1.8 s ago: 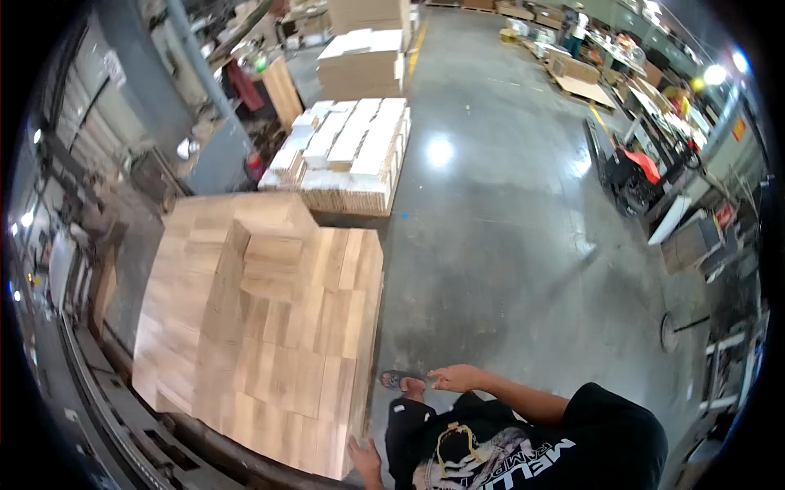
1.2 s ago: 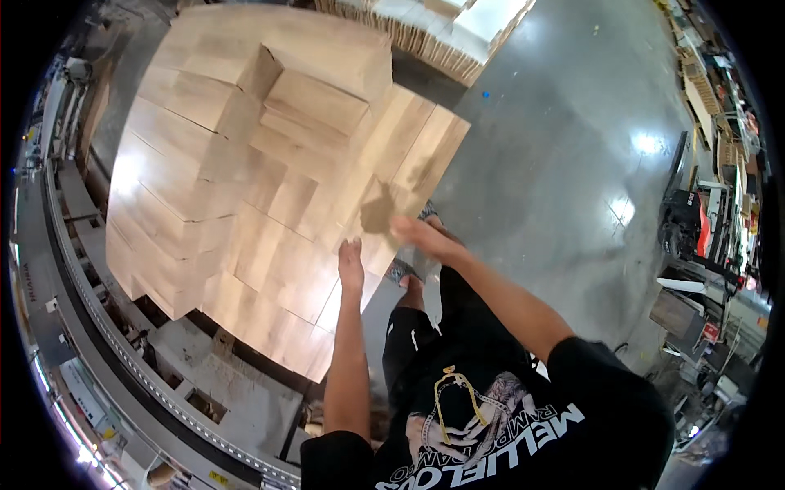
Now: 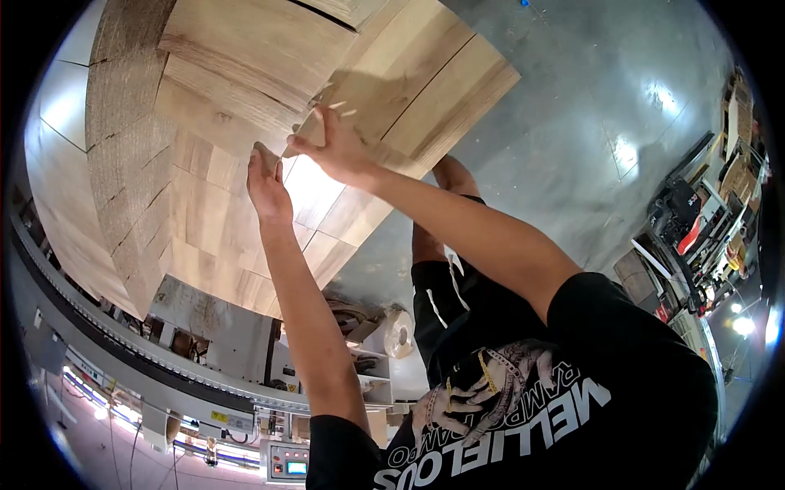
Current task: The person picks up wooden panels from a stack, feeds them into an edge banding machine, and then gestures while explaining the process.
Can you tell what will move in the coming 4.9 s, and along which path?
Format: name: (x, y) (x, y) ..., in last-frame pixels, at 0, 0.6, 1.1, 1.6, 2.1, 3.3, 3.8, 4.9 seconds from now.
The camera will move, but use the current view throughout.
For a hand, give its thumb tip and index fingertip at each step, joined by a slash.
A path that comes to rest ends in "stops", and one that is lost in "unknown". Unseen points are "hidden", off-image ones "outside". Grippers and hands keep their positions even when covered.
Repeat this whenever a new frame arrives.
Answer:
stack of light wooden panels: (228, 110) (233, 117) (237, 129) (277, 196) (359, 382) (361, 409) (350, 408) (347, 412)
left hand: (250, 152)/(258, 140) (246, 157)/(256, 144) (239, 167)/(251, 149) (317, 236)/(324, 218) (392, 381)/(387, 350) (376, 405)/(373, 393) (363, 402)/(362, 392) (384, 388)/(385, 381)
right hand: (289, 136)/(320, 104) (277, 142)/(314, 129) (268, 154)/(303, 121) (336, 223)/(345, 177) (400, 372)/(385, 339) (366, 399)/(356, 386) (352, 404)/(348, 389) (366, 406)/(361, 394)

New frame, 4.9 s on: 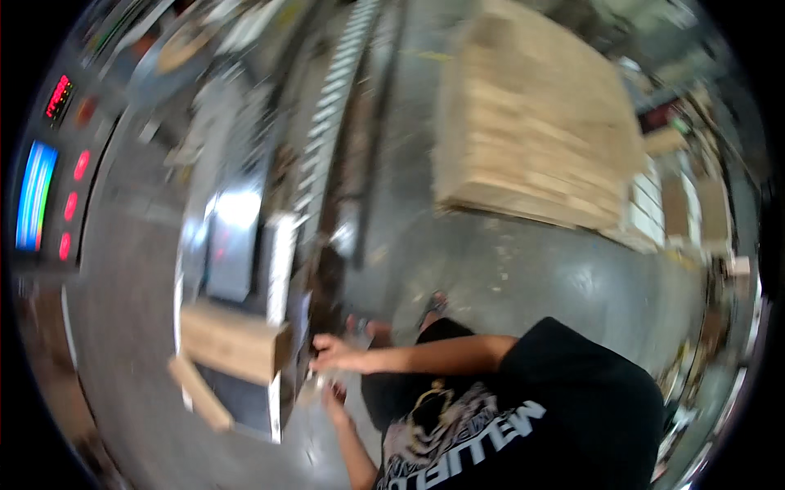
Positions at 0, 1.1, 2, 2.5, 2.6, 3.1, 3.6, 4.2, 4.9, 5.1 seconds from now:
left hand: (326, 384)/(332, 378) (539, 217)/(531, 201) (601, 204)/(586, 205) (600, 178)/(586, 178) (597, 166)/(583, 167) (604, 158)/(590, 159) (603, 159)/(592, 159) (602, 159)/(593, 159) (607, 159)/(595, 164) (608, 158)/(600, 163)
right hand: (313, 364)/(308, 344) (591, 258)/(580, 254) (607, 180)/(592, 180) (601, 180)/(591, 179) (604, 181)/(595, 181) (614, 172)/(604, 179) (616, 175)/(605, 180) (614, 175)/(601, 179) (617, 172)/(603, 177) (621, 165)/(605, 170)

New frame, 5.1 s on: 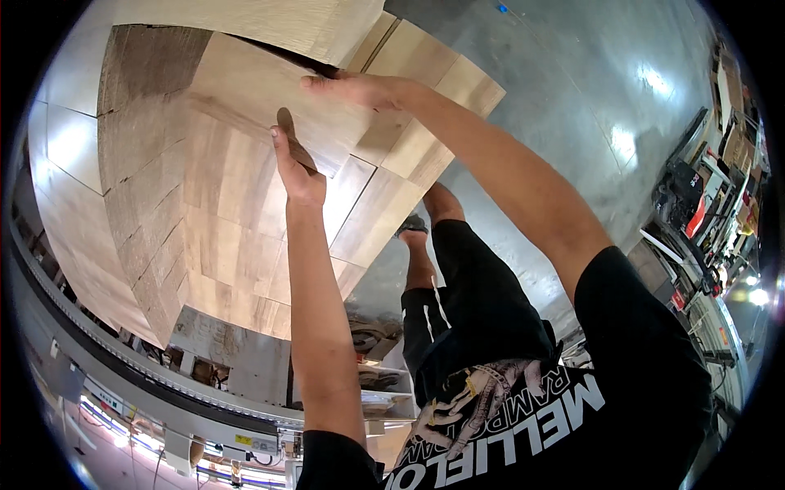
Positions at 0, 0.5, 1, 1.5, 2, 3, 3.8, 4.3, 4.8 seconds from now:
stack of light wooden panels: (276, 104) (278, 114) (314, 278) (384, 409) (415, 421) (405, 423) (390, 426) stops
light wooden panel: hidden hidden hidden hidden hidden hidden hidden (364, 430) (368, 447)
left hand: (269, 126)/(288, 105) (287, 152)/(297, 139) (355, 305)/(356, 283) (414, 409)/(399, 387) (431, 419)/(424, 407) (416, 423)/(411, 415) (401, 424)/(397, 417) (411, 441)/(414, 439) (382, 448)/(376, 456)
right hand: (297, 88)/(315, 77) (300, 119)/(318, 79) (361, 292)/(349, 225) (405, 406)/(377, 384) (416, 419)/(397, 407) (406, 425)/(395, 416) (394, 432)/(382, 425) (380, 425)/(361, 431) (376, 433)/(357, 441)

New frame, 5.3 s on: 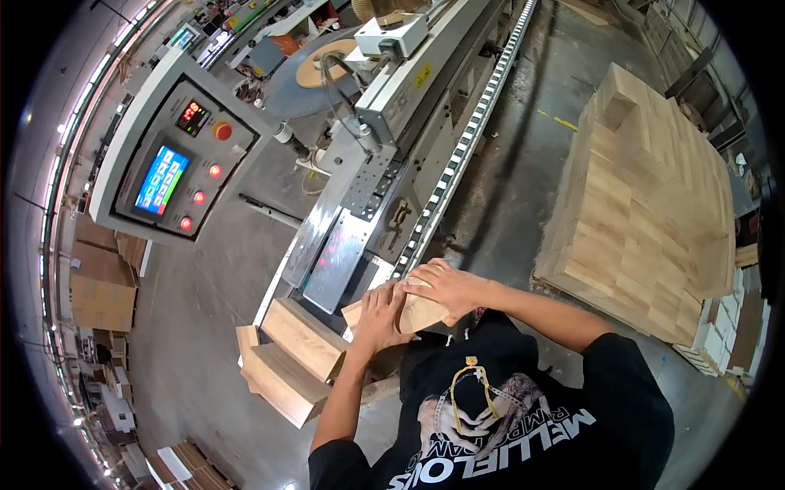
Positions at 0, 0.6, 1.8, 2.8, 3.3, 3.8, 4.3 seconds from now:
light wooden panel: (402, 312) (371, 236) (379, 208) hidden hidden hidden hidden
light wooden panel: hidden hidden hidden (292, 326) (291, 331) (293, 293) (367, 227)
left hand: (411, 337)/(402, 283) (385, 256)/(364, 226) (380, 247)/(357, 235) (333, 282)/(308, 293) (314, 327)/(291, 354) (323, 315)/(285, 314) (386, 248)/(358, 226)
right hand: (447, 322)/(406, 287) (432, 228)/(434, 213) (417, 171)/(410, 179) (464, 107)/(455, 115) (443, 141)/(436, 147) (460, 157)/(453, 162) (431, 177)/(425, 190)

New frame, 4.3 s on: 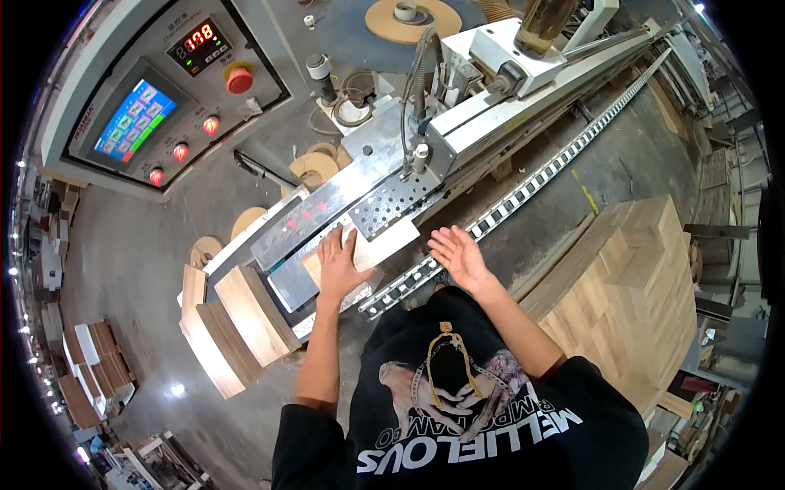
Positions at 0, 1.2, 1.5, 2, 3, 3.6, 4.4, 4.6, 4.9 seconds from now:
light wooden panel: (364, 250) (390, 217) (419, 211) (418, 205) hidden hidden hidden hidden hidden
light wooden panel: hidden hidden hidden hidden hidden (256, 281) (365, 227) (370, 223) (361, 234)
left hand: (372, 270)/(353, 233) (360, 263)/(349, 242) (385, 242)/(371, 235) (407, 225)/(384, 218) (269, 315)/(235, 328) (286, 313)/(250, 315) (356, 260)/(340, 233) (361, 255)/(339, 230) (348, 271)/(333, 246)
right hand: (455, 226)/(439, 229) (440, 219)/(426, 216) (462, 196)/(448, 199) (467, 188)/(483, 175) (441, 238)/(445, 219) (443, 238)/(447, 219) (411, 230)/(412, 223) (402, 231)/(402, 225) (407, 229)/(404, 225)

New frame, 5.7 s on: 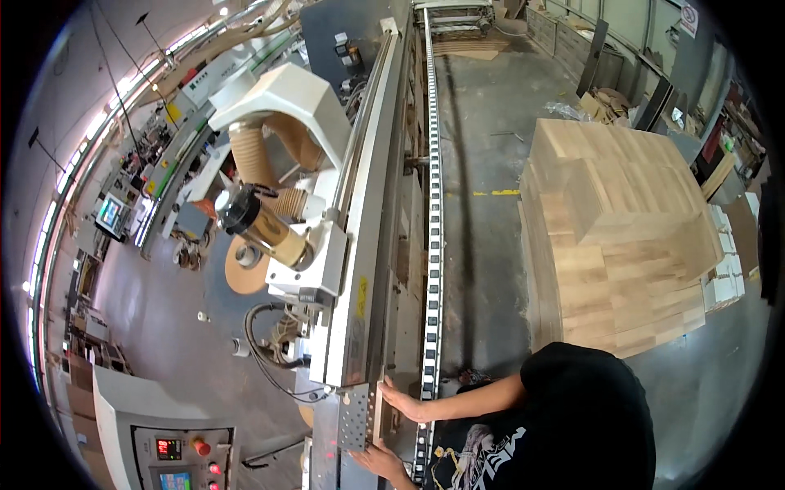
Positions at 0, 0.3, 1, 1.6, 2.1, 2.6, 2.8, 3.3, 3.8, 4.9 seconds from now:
light wooden panel: (374, 419) (376, 393) hidden hidden hidden hidden hidden hidden hidden hidden
left hand: (379, 439)/(365, 443) (379, 414)/(373, 426) (389, 450)/(363, 450) (389, 454)/(364, 453) (384, 463)/(360, 460) (380, 459)/(357, 453) (382, 447)/(358, 446) (378, 459)/(358, 451) (375, 456)/(358, 449) (385, 467)/(365, 469)
right hand: (381, 383)/(384, 378) (382, 356)/(387, 352) (425, 418)/(409, 399) (422, 414)/(409, 396) (420, 414)/(408, 396) (406, 412)/(400, 389) (385, 419)/(393, 393) (370, 420)/(373, 408) (377, 399)/(381, 392) (388, 363)/(388, 345)

